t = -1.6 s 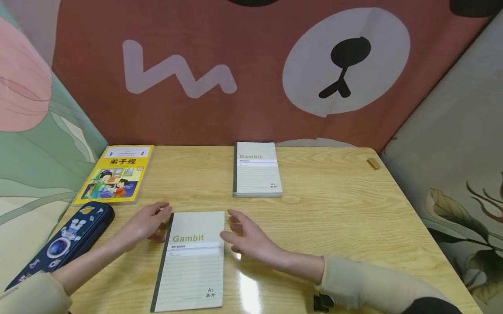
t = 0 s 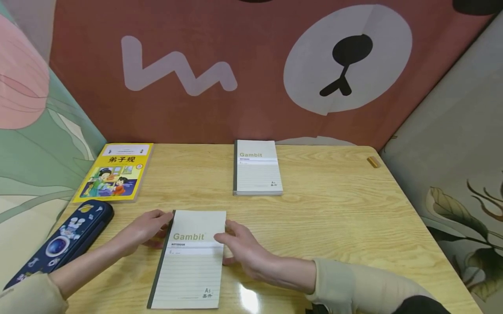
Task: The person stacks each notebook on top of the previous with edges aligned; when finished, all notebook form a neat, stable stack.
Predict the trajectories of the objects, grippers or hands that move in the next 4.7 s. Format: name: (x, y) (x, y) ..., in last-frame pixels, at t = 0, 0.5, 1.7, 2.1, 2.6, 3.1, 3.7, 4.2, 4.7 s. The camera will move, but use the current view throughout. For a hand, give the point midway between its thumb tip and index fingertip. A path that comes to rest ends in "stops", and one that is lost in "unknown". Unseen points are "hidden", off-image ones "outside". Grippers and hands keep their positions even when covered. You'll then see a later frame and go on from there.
pale Gambit notebook with dark spine: (190, 257) (189, 255) (216, 201) (233, 172) (249, 149) (260, 145) (259, 150) (257, 158) (258, 160)
left hand: (172, 219) (175, 221) (194, 180) (210, 153) (225, 136) (234, 137) (235, 147) (235, 156) (236, 161)
right hand: (220, 229) (215, 231) (247, 188) (260, 163) (278, 143) (288, 141) (285, 147) (281, 154) (281, 158)

